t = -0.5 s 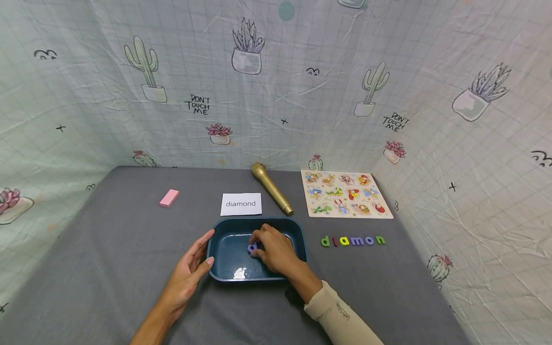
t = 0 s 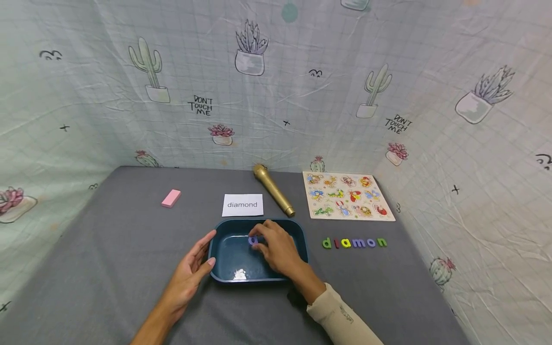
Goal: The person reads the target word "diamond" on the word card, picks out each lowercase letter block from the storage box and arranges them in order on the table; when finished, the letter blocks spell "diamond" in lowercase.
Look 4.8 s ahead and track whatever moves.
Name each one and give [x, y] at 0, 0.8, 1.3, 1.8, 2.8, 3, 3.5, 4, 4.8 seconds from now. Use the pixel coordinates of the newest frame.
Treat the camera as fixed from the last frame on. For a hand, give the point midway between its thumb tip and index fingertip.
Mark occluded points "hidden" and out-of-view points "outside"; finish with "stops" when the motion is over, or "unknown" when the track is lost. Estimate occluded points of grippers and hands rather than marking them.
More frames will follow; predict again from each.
purple lowercase letter d block: [254, 241] [276, 234] [304, 228] [329, 230] [370, 239] [376, 239] [389, 240] [394, 241] [393, 241]
right hand: [249, 242] [272, 236] [300, 231] [325, 232] [367, 239] [374, 240] [388, 242] [393, 243] [393, 243]

